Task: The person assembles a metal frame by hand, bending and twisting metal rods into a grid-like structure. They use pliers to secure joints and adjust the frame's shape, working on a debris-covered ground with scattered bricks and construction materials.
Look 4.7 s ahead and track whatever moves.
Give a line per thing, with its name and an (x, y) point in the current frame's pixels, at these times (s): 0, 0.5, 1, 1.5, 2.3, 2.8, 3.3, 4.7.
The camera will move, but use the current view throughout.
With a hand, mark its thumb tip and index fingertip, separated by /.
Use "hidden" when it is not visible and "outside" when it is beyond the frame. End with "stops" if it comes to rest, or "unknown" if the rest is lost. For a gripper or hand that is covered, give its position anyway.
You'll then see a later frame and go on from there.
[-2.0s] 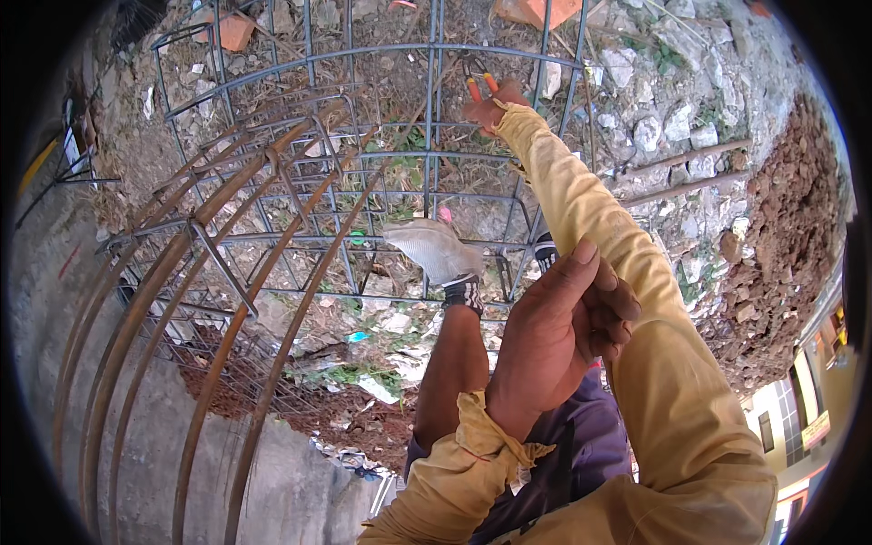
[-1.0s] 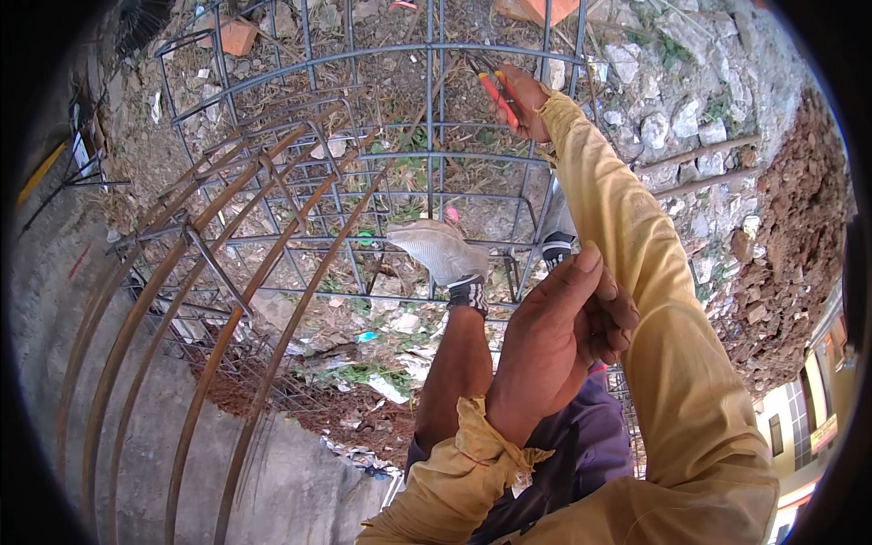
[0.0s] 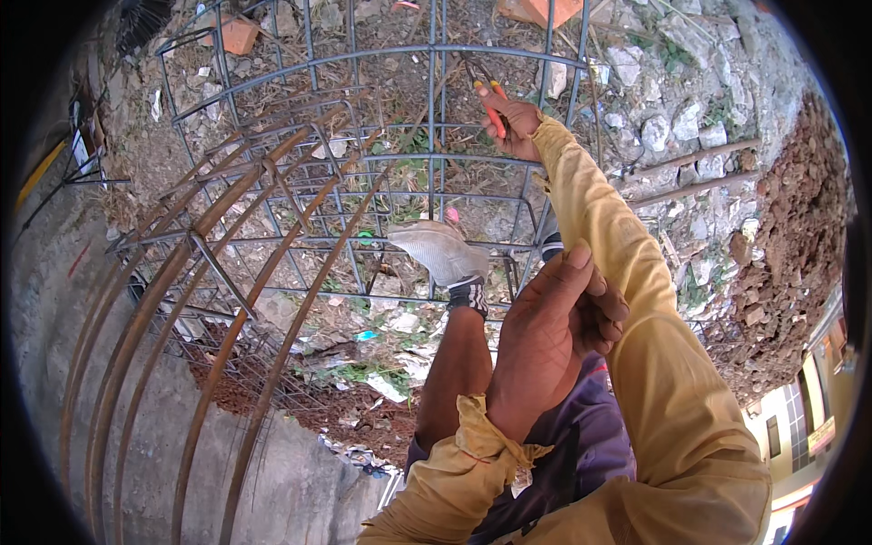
pliers with orange handles: (486, 93) (489, 94) (485, 93) (514, 130) (593, 220) (713, 55) hidden (568, 54)
thin tie wire: hidden hidden hidden hidden (564, 213) (460, 184) (470, 154) (464, 291)
left hand: (564, 249)/(594, 285) (580, 251)/(602, 290) (568, 248)/(592, 283) (523, 218)/(533, 222) (572, 219)/(570, 215) (462, 188)/(470, 192) (473, 167)/(476, 153) (433, 271)/(443, 270)
right hand: (487, 94)/(487, 106) (489, 108)/(488, 108) (481, 110)/(474, 111) (520, 159)/(515, 151) (616, 202)/(602, 204) (743, 57)/(729, 44) (593, 42)/(582, 25) (643, 407)/(647, 398)

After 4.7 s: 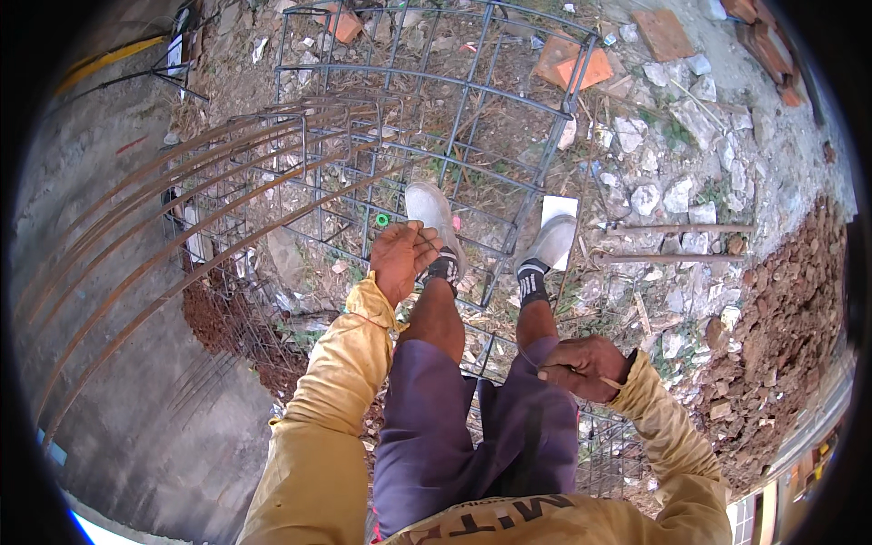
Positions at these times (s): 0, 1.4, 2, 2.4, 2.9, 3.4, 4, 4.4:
thin tie wire: (433, 245) (446, 112) (480, 114) (493, 118) (491, 115) hidden hidden hidden
left hand: (416, 222)/(424, 226) (443, 117)/(441, 112) (475, 119)/(473, 119) (484, 112)/(484, 113) (485, 105)/(488, 106) (479, 96)/(487, 98) (479, 113)/(479, 116) (481, 126)/(475, 126)
right hand: (549, 374)/(557, 373) (507, 154)/(510, 154) (505, 157)/(502, 152) (490, 139)/(492, 141) (496, 126)/(498, 130) (496, 126)/(497, 121) (488, 104)/(494, 105) (481, 117)/(491, 111)

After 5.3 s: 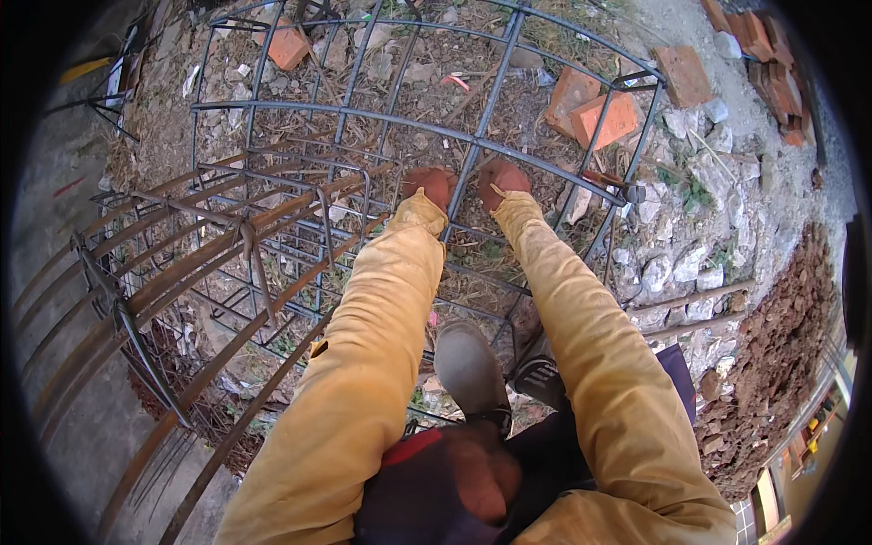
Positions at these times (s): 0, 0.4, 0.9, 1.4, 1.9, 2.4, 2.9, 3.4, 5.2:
left hand: (447, 170)/(449, 171) (458, 184)/(457, 185) (455, 190)/(452, 193) (457, 183)/(455, 181) (479, 197)/(474, 191) (465, 184)/(460, 179) (470, 168)/(466, 175) (450, 169)/(445, 177) (467, 183)/(461, 182)
right hand: (485, 174)/(485, 172) (468, 179)/(477, 158) (468, 166)/(478, 156) (477, 175)/(484, 167) (483, 184)/(482, 179) (485, 185)/(485, 185) (474, 189)/(475, 189) (467, 187)/(462, 184) (479, 186)/(473, 178)

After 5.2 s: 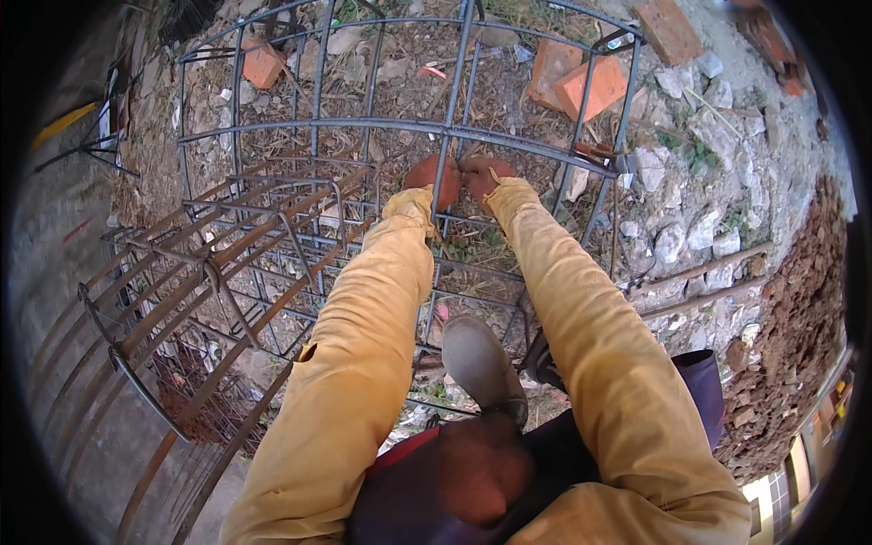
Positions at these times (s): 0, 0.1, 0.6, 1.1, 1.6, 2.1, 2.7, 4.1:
left hand: (455, 176)/(450, 175) (456, 173)/(449, 175) (461, 160)/(450, 172) (463, 145)/(452, 172) (460, 160)/(450, 171) (468, 167)/(462, 178) (469, 168)/(462, 175) (476, 163)/(468, 167)
right hand: (469, 176)/(463, 168) (472, 179)/(462, 175) (481, 201)/(474, 197) (462, 192)/(458, 188) (480, 158)/(484, 151) (485, 189)/(494, 188) (489, 150)/(496, 153) (628, 167)/(618, 148)

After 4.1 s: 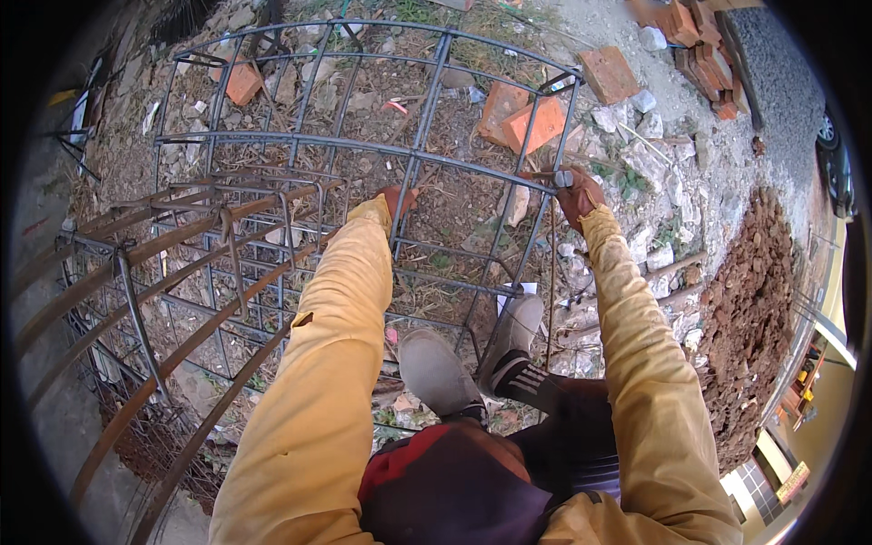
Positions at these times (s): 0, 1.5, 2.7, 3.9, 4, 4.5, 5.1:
pliers with orange handles: (546, 178) (465, 191) (446, 225) (446, 229) (452, 227) (450, 220) (437, 228)
left hand: (423, 193)/(415, 198) (419, 199)/(414, 198) (417, 187)/(417, 199) (414, 186)/(413, 194) (419, 185)/(417, 193) (416, 187)/(415, 195) (392, 189)/(386, 192)
right hand: (562, 188)/(553, 172) (459, 220)/(462, 213) (436, 248)/(446, 235) (439, 250)/(452, 245) (438, 250)/(451, 247) (446, 242)/(464, 231) (436, 231)/(455, 247)

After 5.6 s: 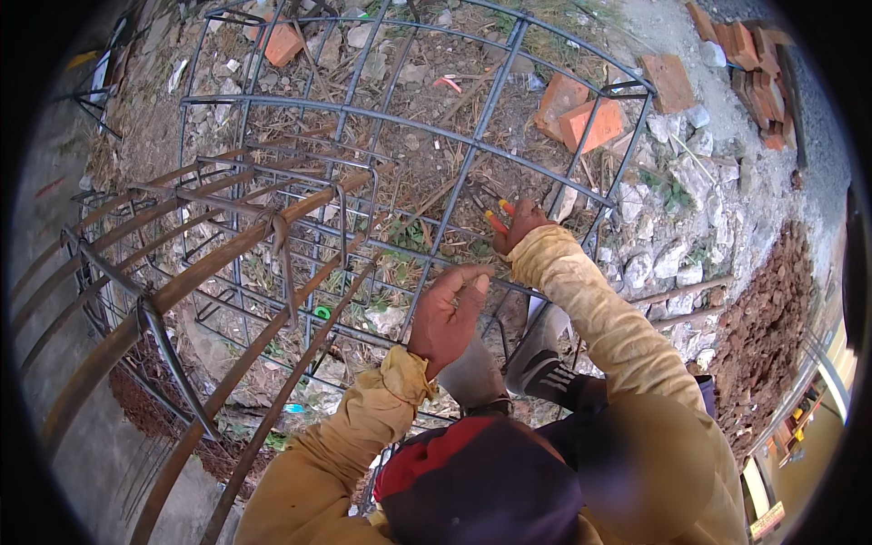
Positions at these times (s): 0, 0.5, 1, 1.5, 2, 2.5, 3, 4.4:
pliers with orange handles: (495, 208) (496, 212) (499, 211) (500, 224) (518, 246) (497, 248) (477, 155) (485, 167)
left hand: (481, 283)/(483, 272) (479, 272)/(483, 283) (461, 245)/(479, 244) (473, 191)/(488, 201) (483, 209)/(492, 210) (457, 221)/(474, 233) (448, 218)/(467, 226) (472, 305)/(477, 290)
right hand: (499, 227)/(515, 222) (502, 211)/(506, 243) (515, 199)/(500, 231) (509, 216)/(503, 233) (493, 214)/(509, 219) (521, 253)/(515, 242) (501, 163)/(501, 153) (469, 213)/(470, 209)

